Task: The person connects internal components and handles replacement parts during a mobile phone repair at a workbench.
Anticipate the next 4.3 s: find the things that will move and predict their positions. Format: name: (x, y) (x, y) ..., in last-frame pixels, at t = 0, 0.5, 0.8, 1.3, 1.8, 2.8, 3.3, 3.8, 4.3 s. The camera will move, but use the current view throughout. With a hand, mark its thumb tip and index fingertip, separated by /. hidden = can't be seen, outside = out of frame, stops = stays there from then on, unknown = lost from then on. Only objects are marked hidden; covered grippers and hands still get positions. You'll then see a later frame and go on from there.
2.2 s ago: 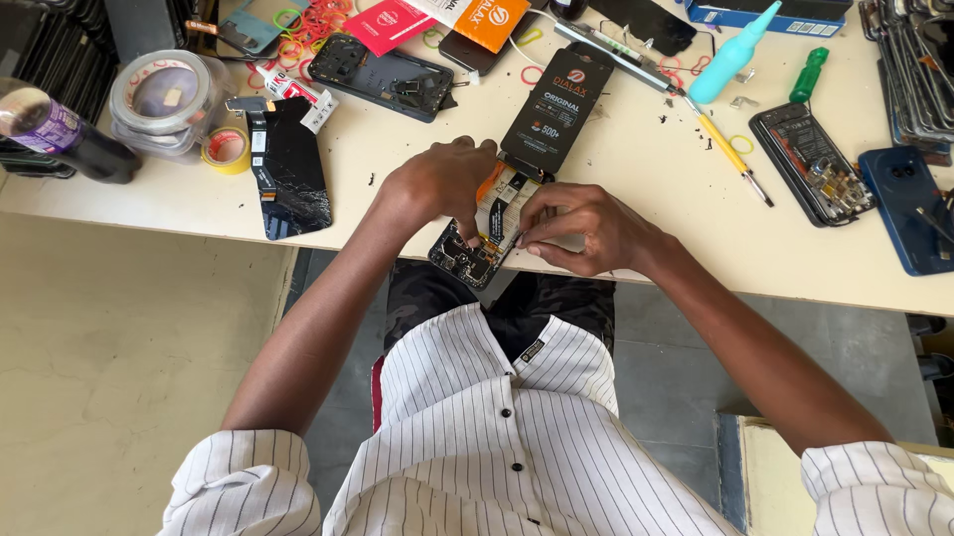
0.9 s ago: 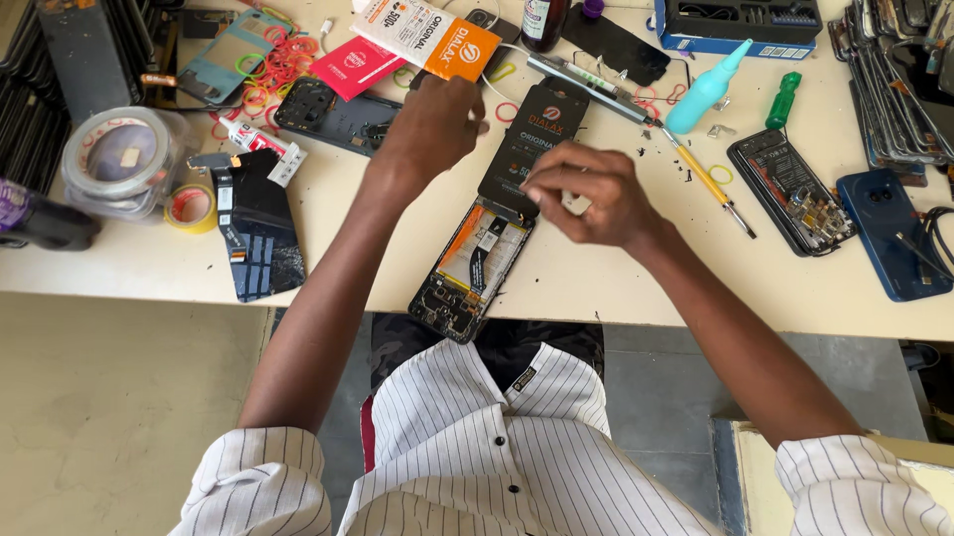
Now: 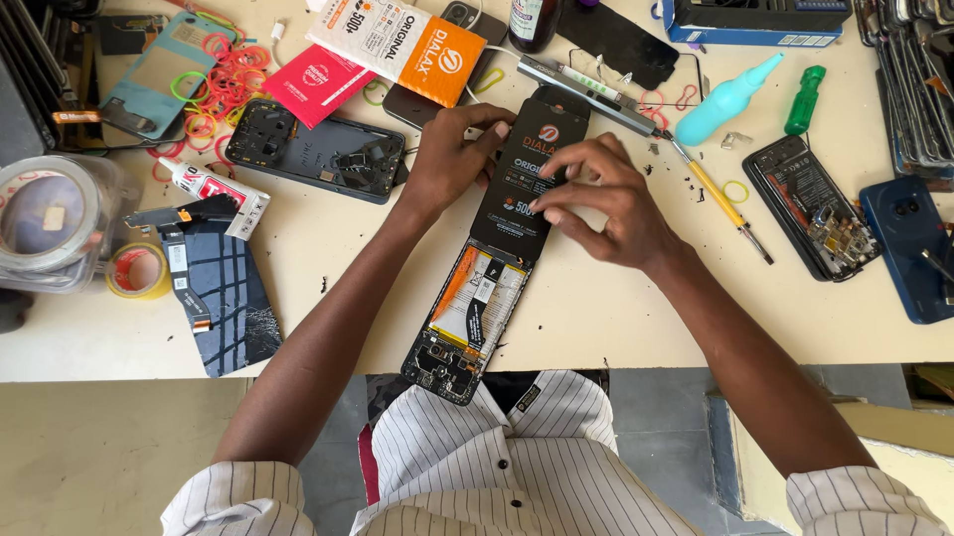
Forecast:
black DIALAX replacement screen: (529, 173) (529, 173) (529, 173) (529, 173) (529, 173) (529, 173) (529, 173) (539, 165) (548, 164)
left hand: (507, 126)/(515, 121) (506, 131)/(516, 122) (505, 131)/(515, 122) (477, 252)/(448, 195) (445, 348)/(449, 199) (445, 328)/(445, 252) (474, 138)/(481, 135) (519, 121)/(527, 101) (530, 125)/(541, 99)
right hand: (554, 207)/(546, 201) (572, 185)/(556, 174) (610, 150)/(578, 151) (545, 298)/(536, 297) (520, 349)/(509, 344) (523, 318)/(519, 316) (570, 153)/(567, 145) (584, 143)/(607, 99) (600, 148)/(626, 118)

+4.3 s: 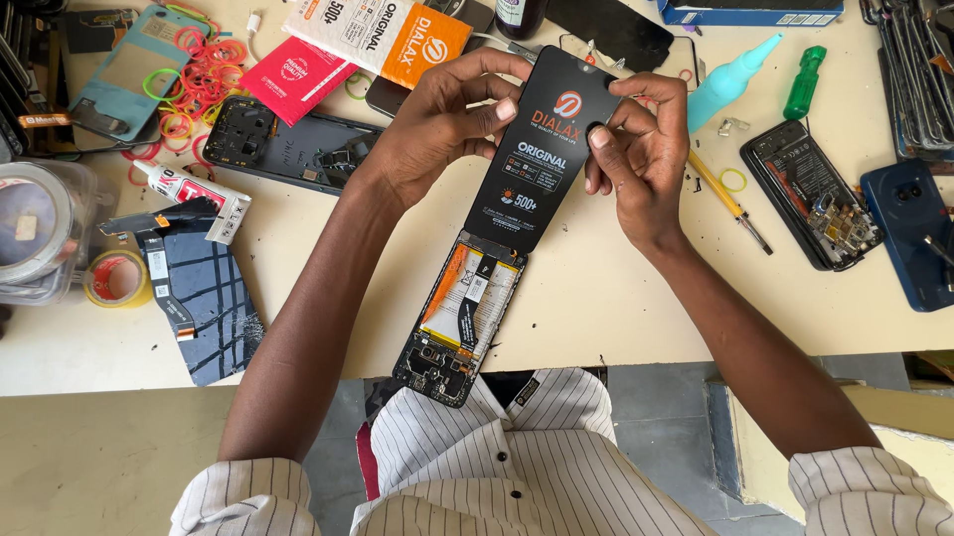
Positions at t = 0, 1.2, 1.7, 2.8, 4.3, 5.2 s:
black DIALAX replacement screen: (541, 150) (532, 144) (534, 145) (530, 148) (523, 147) (522, 142)
orange and white DIALAX packet: (379, 34) (379, 34) (379, 34) (379, 34) (393, 36) (550, 104)
left hand: (521, 108)/(532, 78) (484, 57)/(570, 76) (492, 63)/(566, 95) (494, 59)/(565, 82) (488, 60)/(526, 74) (491, 54)/(523, 31)
right hand: (597, 130)/(624, 97) (541, 255)/(532, 213) (564, 192)/(556, 143) (612, 132)/(593, 91) (460, 61)/(453, 18) (549, 215)/(538, 155)

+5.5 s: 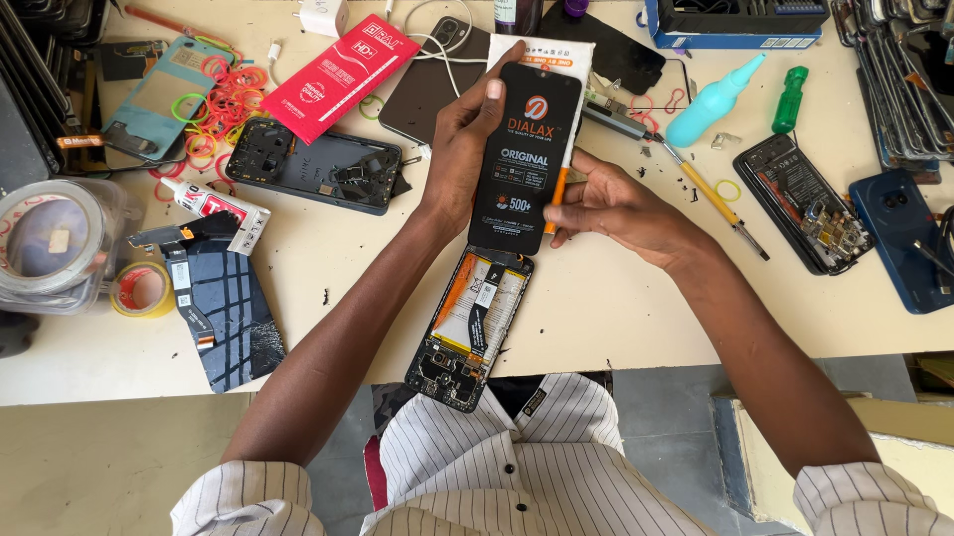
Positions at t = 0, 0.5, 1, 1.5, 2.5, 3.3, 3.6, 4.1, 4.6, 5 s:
left hand: (501, 83)/(522, 51) (498, 91)/(514, 71) (510, 101)/(515, 79) (511, 98)/(519, 77) (500, 97)/(520, 83) (511, 94)/(524, 80) stops
right hand: (550, 216)/(529, 165) (537, 199)/(537, 158) (583, 149)/(546, 167) (562, 185)/(556, 138) (578, 162)/(585, 133) (584, 166)/(581, 106) (584, 173)/(574, 119) (573, 203)/(547, 174) (593, 157)/(583, 121) (570, 170)/(576, 117)

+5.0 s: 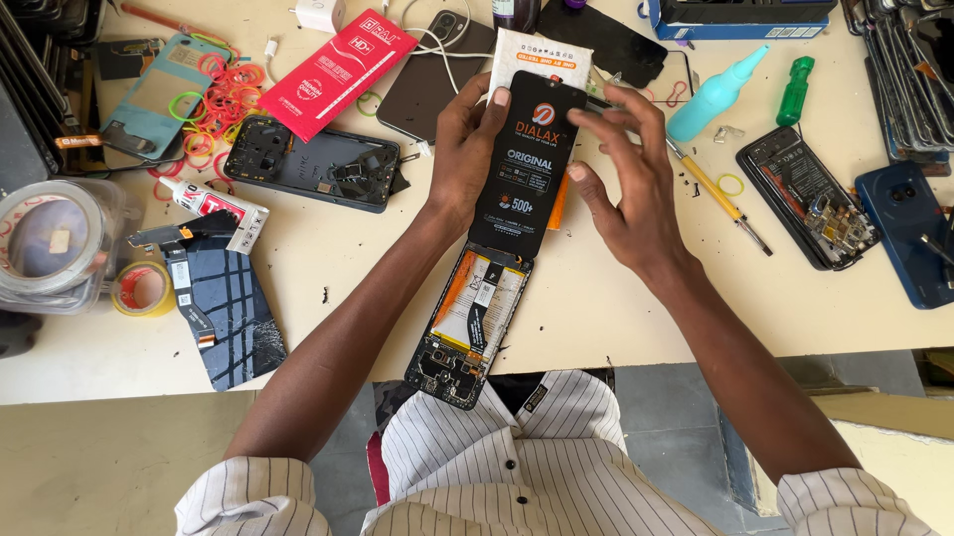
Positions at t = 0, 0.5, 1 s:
orange and white DIALAX packet: (532, 128) (525, 136) (531, 155)
left hand: (505, 90)/(518, 80) (510, 90)/(502, 86) (499, 131)/(475, 110)
right hand: (568, 168)/(574, 114) (544, 238)/(576, 113) (555, 193)/(556, 164)

